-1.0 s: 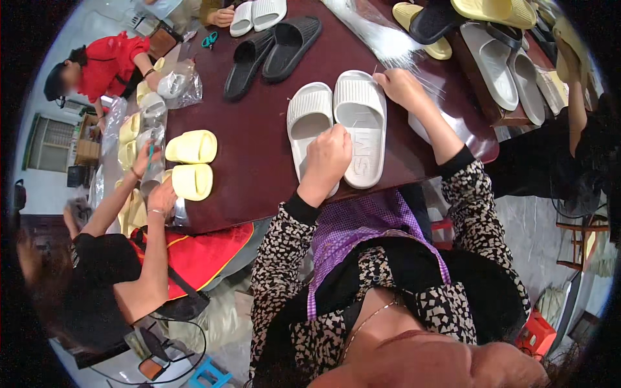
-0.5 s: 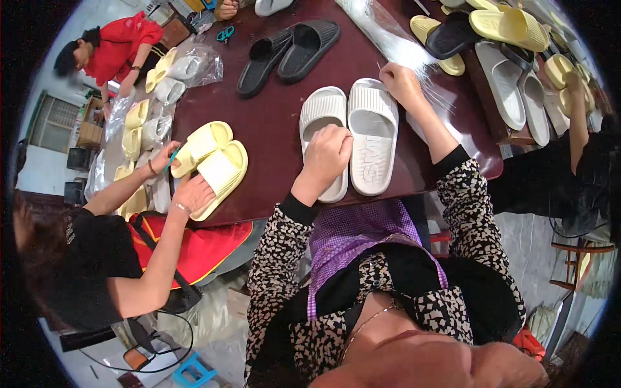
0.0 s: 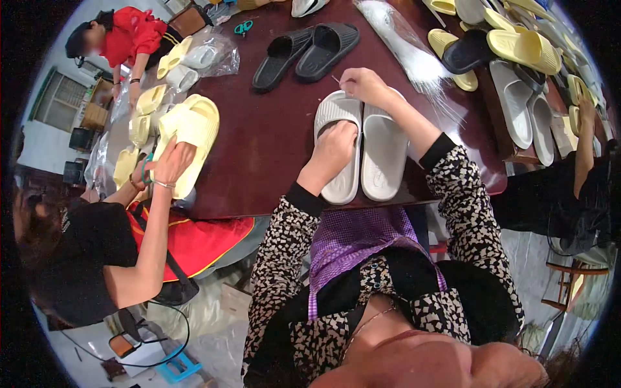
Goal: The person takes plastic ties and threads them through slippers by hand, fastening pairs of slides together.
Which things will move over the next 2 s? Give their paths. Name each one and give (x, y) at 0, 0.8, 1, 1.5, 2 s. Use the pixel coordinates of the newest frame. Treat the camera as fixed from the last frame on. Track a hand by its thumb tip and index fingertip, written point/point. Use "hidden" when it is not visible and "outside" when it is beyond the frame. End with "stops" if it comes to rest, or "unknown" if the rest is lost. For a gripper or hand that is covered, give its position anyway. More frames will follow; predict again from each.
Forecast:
thin clear plastic tie: (336, 80) (329, 99) (328, 95) (336, 70) (330, 72)
left hand: (353, 134)/(353, 134) (363, 140)/(361, 139) (361, 138)/(359, 136) (344, 133)/(347, 126) (325, 78)/(330, 71)
right hand: (343, 86)/(342, 85) (336, 105)/(334, 106) (334, 100)/(334, 101) (341, 77)/(341, 78) (337, 72)/(337, 70)

